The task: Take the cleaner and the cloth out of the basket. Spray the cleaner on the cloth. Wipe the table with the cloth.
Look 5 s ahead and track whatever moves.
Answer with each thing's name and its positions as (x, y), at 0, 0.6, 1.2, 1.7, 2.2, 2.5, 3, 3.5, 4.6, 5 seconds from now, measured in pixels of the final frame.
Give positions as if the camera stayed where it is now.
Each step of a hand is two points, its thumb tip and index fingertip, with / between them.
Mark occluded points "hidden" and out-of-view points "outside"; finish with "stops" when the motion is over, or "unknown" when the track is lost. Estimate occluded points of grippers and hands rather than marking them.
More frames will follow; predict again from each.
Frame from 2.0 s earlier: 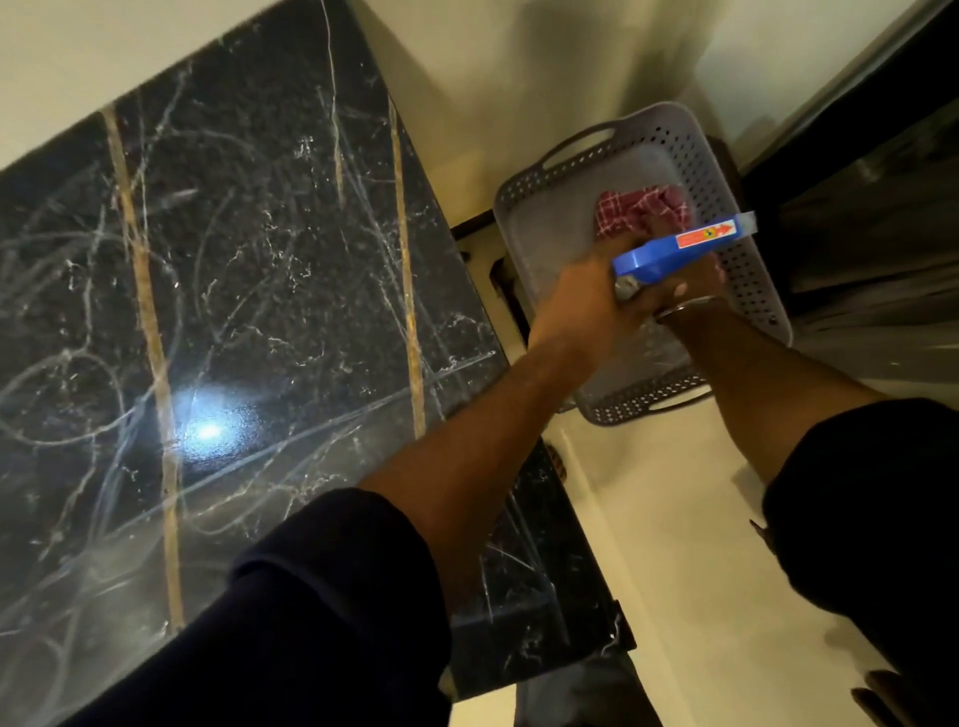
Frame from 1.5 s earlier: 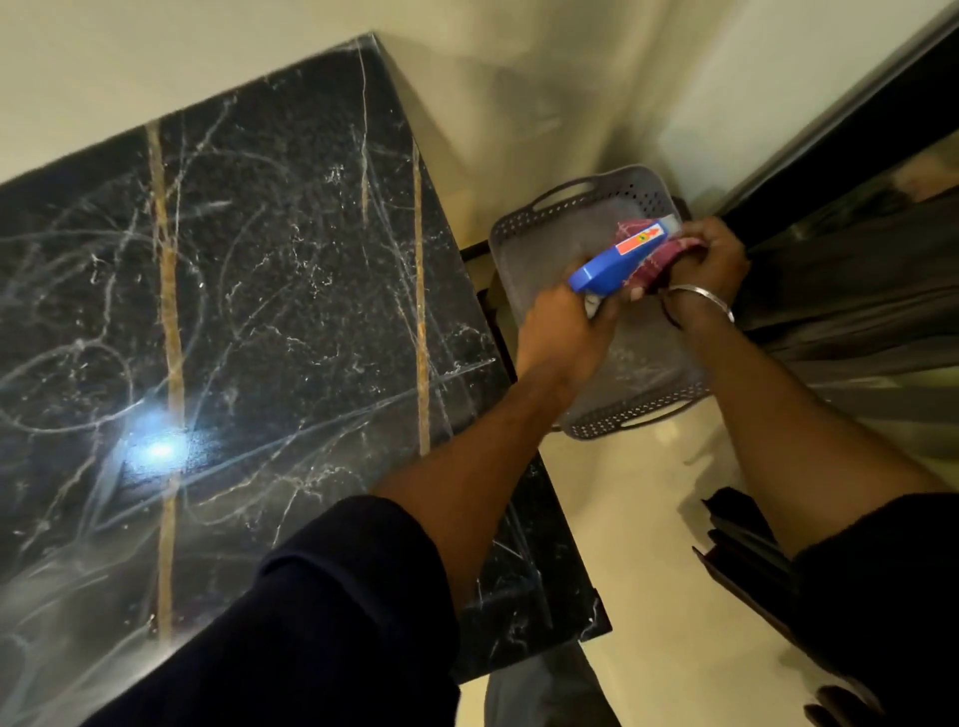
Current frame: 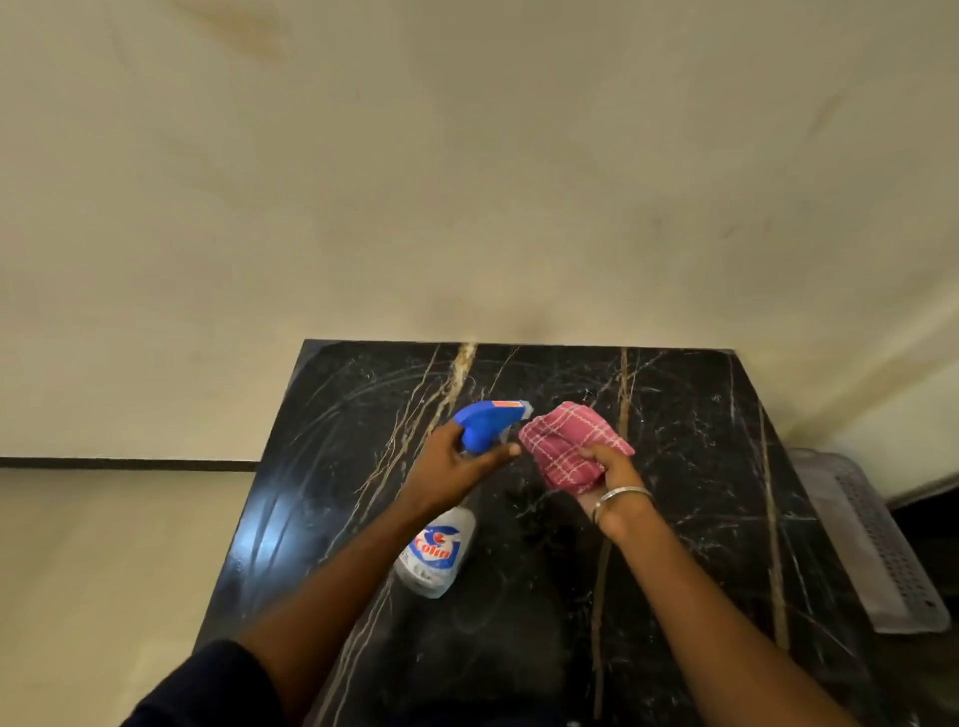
clear Colin spray bottle with blue trigger: (448, 520) (455, 538) (477, 560) (515, 566) (443, 560) (378, 507) (303, 454) (288, 430) (284, 468) (272, 484)
pink checkered cloth: (572, 445) (588, 444) (612, 445) (617, 468) (598, 438) (526, 385) (382, 350) (282, 344) (420, 364) (320, 372)
left hand: (516, 449)/(504, 438) (529, 450)/(520, 438) (529, 459)/(519, 457) (564, 457)/(552, 457) (492, 444)/(480, 453) (430, 404)/(422, 414) (346, 372)/(343, 370) (320, 354)/(316, 355) (311, 387)/(304, 396) (299, 402)/(288, 416)
right hand: (574, 452)/(575, 440) (611, 449)/(594, 424) (634, 444)/(613, 422) (635, 461)/(609, 441) (588, 438)/(594, 419) (521, 391)/(544, 371) (381, 383)/(397, 353) (311, 358)/(313, 352) (420, 391)/(429, 360) (308, 415)/(310, 374)

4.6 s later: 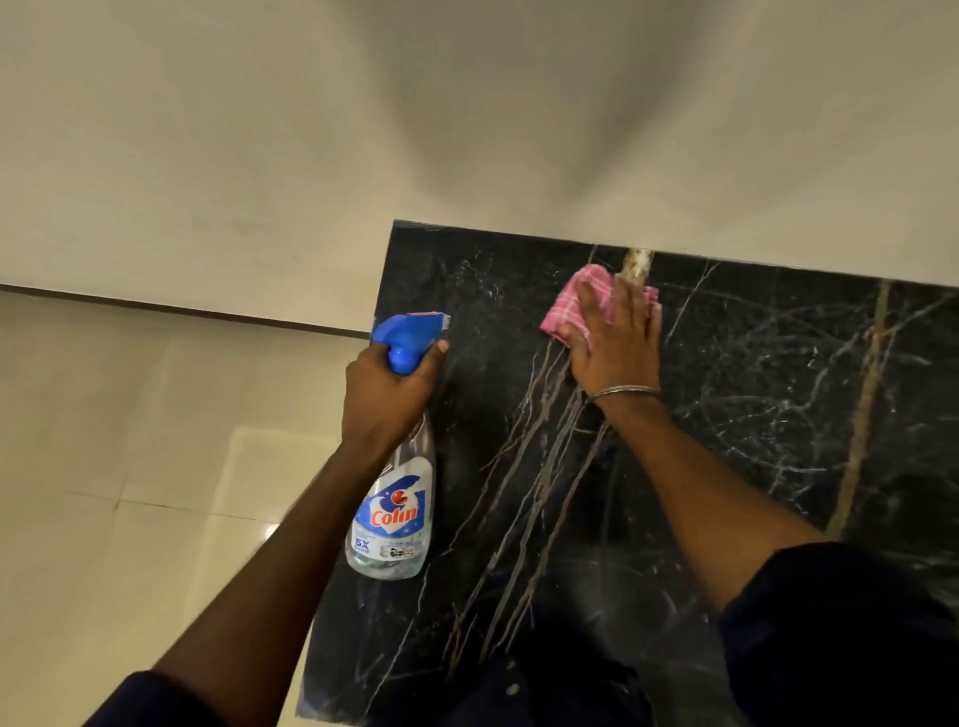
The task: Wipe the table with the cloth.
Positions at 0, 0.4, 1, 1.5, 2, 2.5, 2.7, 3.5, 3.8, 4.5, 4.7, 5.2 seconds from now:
clear Colin spray bottle with blue trigger: (406, 468) (391, 485) (403, 481) (380, 522) (373, 545) (388, 554) (387, 560) (355, 589) (349, 590) (368, 584) stops
pink checkered cloth: (593, 306) (437, 300) (558, 305) (558, 325) (414, 346) (545, 353) (593, 348) (534, 381) (409, 375) (544, 400) (526, 408) (533, 411)
left hand: (435, 342)/(422, 350) (416, 361)/(400, 378) (431, 355)/(419, 364) (408, 391)/(396, 403) (403, 403)/(389, 423) (427, 418)/(414, 429) (434, 422)/(419, 431) (394, 452)/(379, 461) (385, 445)/(369, 463) (411, 445)/(397, 456) (412, 454)/(395, 458) (426, 449)/(405, 463)
right hand: (569, 330)/(587, 280) (412, 348)/(412, 287) (529, 328)/(553, 279) (538, 353)/(550, 301) (395, 399)/(399, 352) (528, 384)/(535, 331) (565, 372)/(589, 325) (503, 411)/(524, 356) (388, 424)/(389, 382) (511, 425)/(538, 370) (502, 436)/(519, 379) (502, 438)/(521, 378)

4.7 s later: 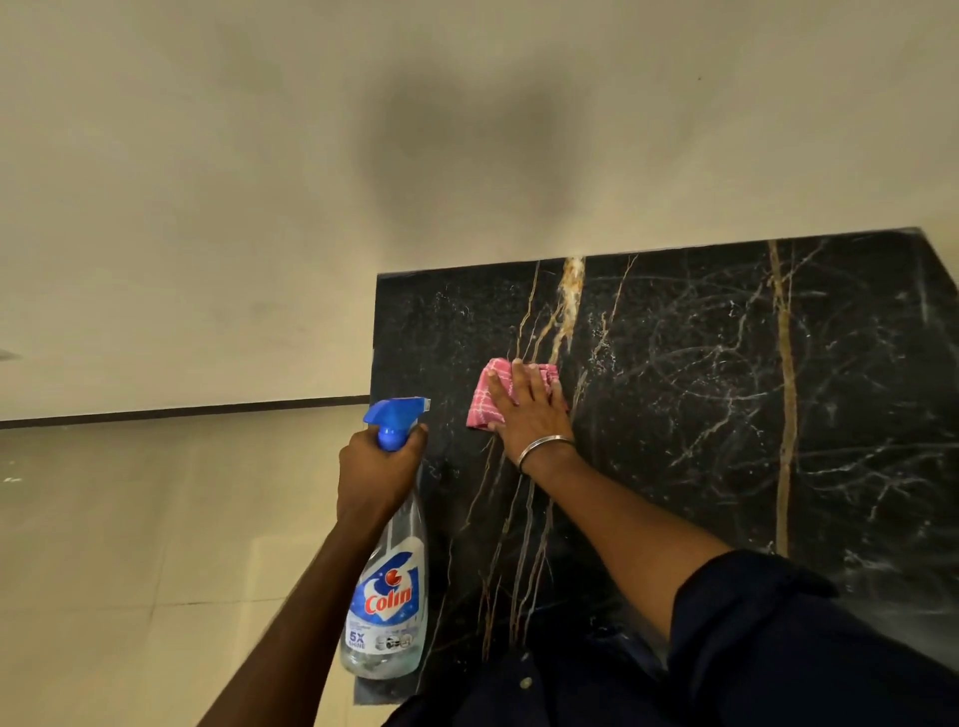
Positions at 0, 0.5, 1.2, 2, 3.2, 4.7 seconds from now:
clear Colin spray bottle with blue trigger: (397, 544) (401, 537) (383, 557) (383, 545) (336, 592) (388, 558)
pink checkered cloth: (506, 391) (512, 393) (474, 410) (485, 421) (417, 396) (470, 439)
left hand: (416, 426)/(403, 437) (426, 419)/(412, 436) (413, 440)/(398, 454) (412, 430)/(399, 441) (352, 461)/(345, 481) (410, 434)/(398, 445)
right hand: (492, 418)/(496, 369) (492, 420)/(497, 368) (459, 443)/(453, 387) (501, 448)/(462, 409) (425, 430)/(394, 390) (474, 476)/(449, 434)

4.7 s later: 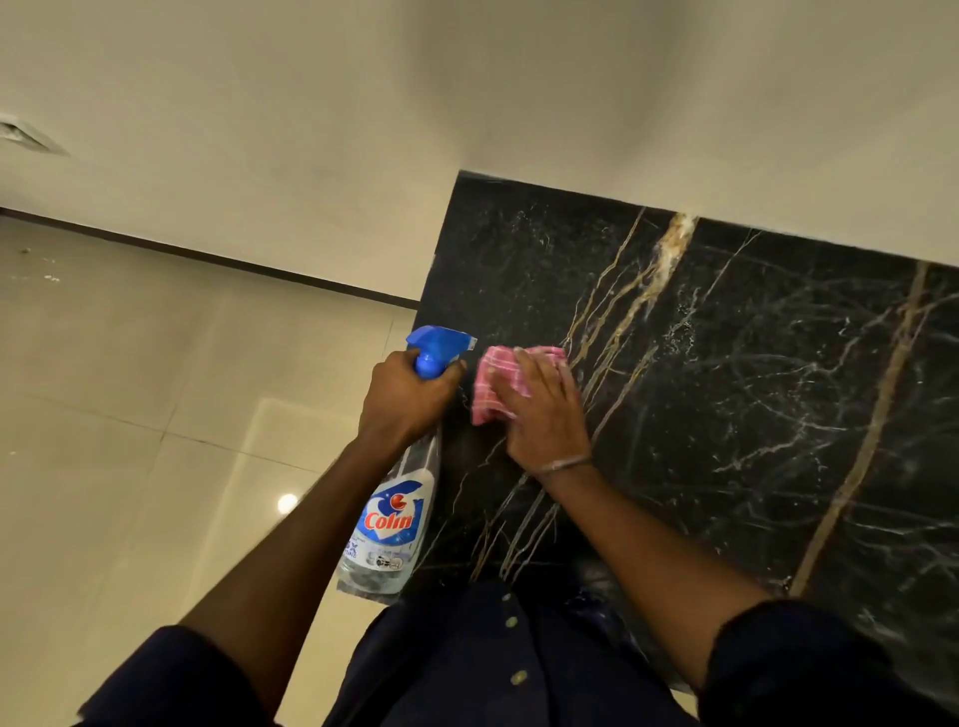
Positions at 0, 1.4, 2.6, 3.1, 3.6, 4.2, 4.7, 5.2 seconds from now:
clear Colin spray bottle with blue trigger: (406, 477) (501, 484) (680, 591) (555, 498) (453, 432) (513, 360) (580, 370) (645, 378)
pink checkered cloth: (512, 381) (701, 384) (802, 462) (717, 404) (615, 333) (641, 259) (697, 248) (814, 283)
left hand: (459, 359)/(443, 367) (580, 362)/(561, 363) (804, 481)/(774, 465) (663, 398)/(649, 398) (538, 343)/(525, 341) (593, 272)/(580, 272) (639, 276)/(624, 285) (725, 282)/(682, 296)
right hand: (506, 419)/(493, 369) (733, 370)/(706, 363) (853, 465)/(804, 438) (753, 405)/(723, 384) (569, 354)/(600, 307) (609, 283)/(623, 244) (645, 258)/(694, 210) (778, 302)/(795, 263)

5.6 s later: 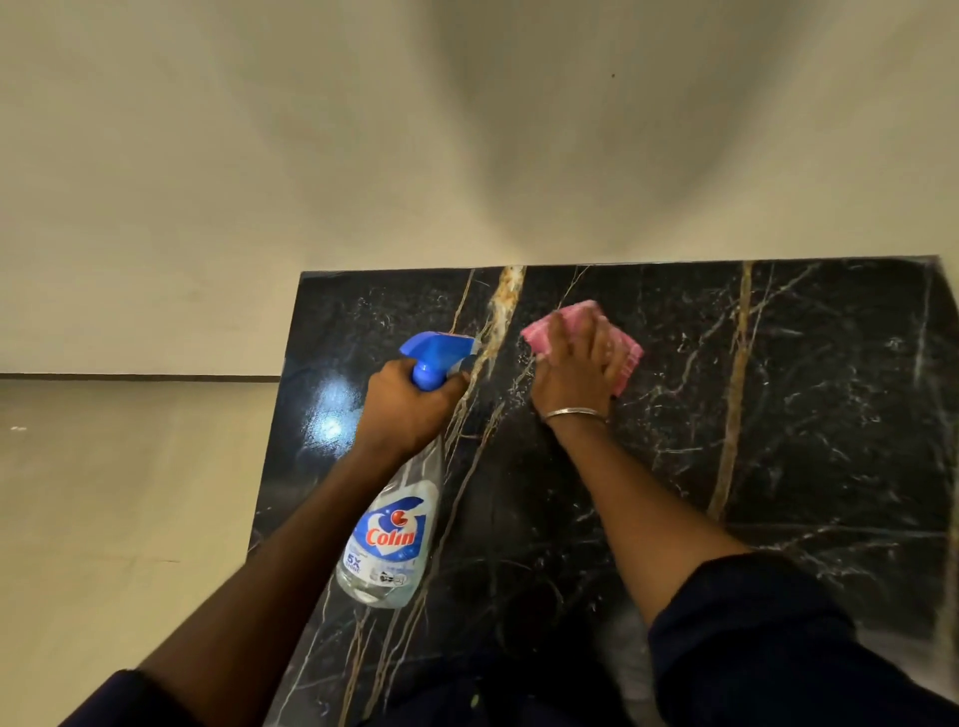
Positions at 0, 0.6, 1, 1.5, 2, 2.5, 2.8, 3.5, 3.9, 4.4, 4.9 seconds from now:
clear Colin spray bottle with blue trigger: (408, 489) (363, 507) (325, 521) (321, 535) (315, 540) (295, 566) (303, 559) (311, 574) (269, 595) (236, 589) (242, 609)
pink checkered cloth: (581, 342) (619, 363) (446, 393) (503, 404) (555, 416) (397, 407) (567, 411) (545, 440) (442, 452) (539, 478) (485, 486)
left hand: (461, 374)/(445, 387) (424, 392)/(408, 401) (387, 406)/(371, 415) (376, 421)/(363, 430) (367, 430)/(357, 434) (353, 441)/(338, 450) (363, 446)/(351, 450) (379, 464)/(367, 459) (349, 478)/(328, 486) (307, 481)/(296, 473) (312, 503)/(304, 485)
right hand: (545, 362)/(561, 314) (575, 377)/(606, 339) (434, 420)/(445, 376) (487, 430)/(508, 389) (547, 446)/(555, 408) (397, 447)/(373, 419) (574, 447)/(564, 401) (536, 467)/(555, 427) (406, 482)/(426, 429) (499, 500)/(540, 455) (464, 514)/(497, 462)

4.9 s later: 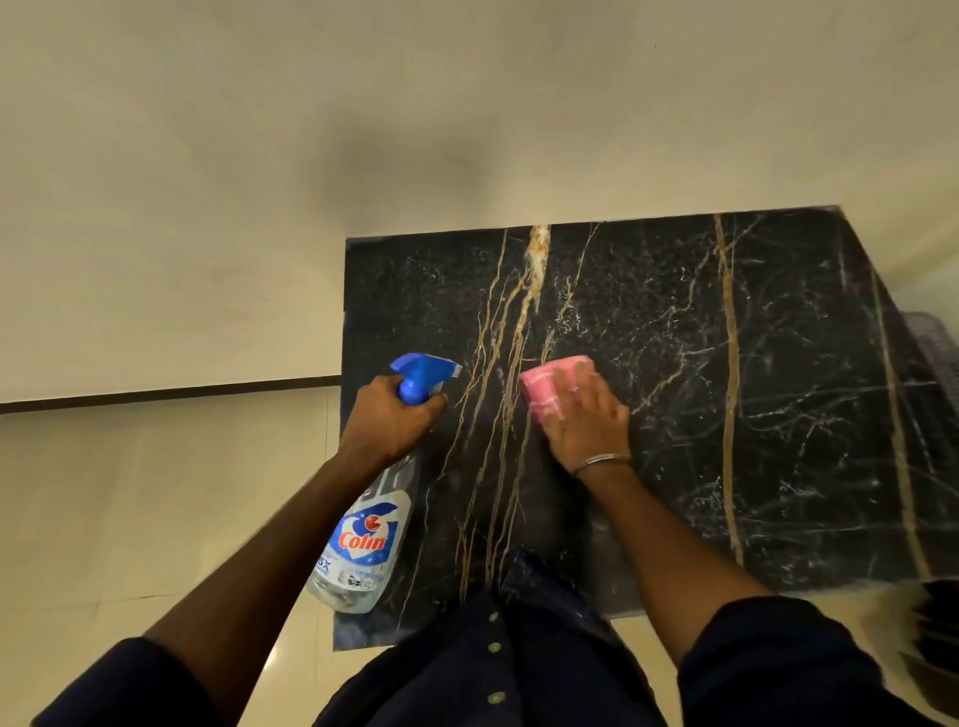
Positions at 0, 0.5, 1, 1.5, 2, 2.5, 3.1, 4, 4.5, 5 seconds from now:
clear Colin spray bottle with blue trigger: (381, 498) (376, 515) (381, 520) (379, 517) (388, 512) (413, 510) (428, 519) (512, 539) (492, 572) (383, 576)
pink checkered cloth: (560, 387) (495, 401) (545, 386) (593, 386) (579, 398) (504, 411) (562, 417) (630, 422) (612, 418) (541, 424)
left hand: (437, 395)/(420, 388) (430, 407)/(414, 403) (433, 412)/(418, 408) (434, 410)/(417, 407) (444, 406)/(428, 404) (473, 406)/(453, 405) (490, 422)/(476, 419) (571, 430)/(548, 424) (546, 450)/(524, 450) (440, 456)/(420, 450)
right hand: (551, 408)/(563, 371) (479, 428)/(487, 382) (515, 410)/(544, 371) (578, 411)/(600, 377) (581, 422)/(587, 385) (509, 437)/(501, 402) (572, 406)/(561, 403) (689, 385)/(620, 403) (652, 382)/(598, 397) (540, 435)/(551, 393)

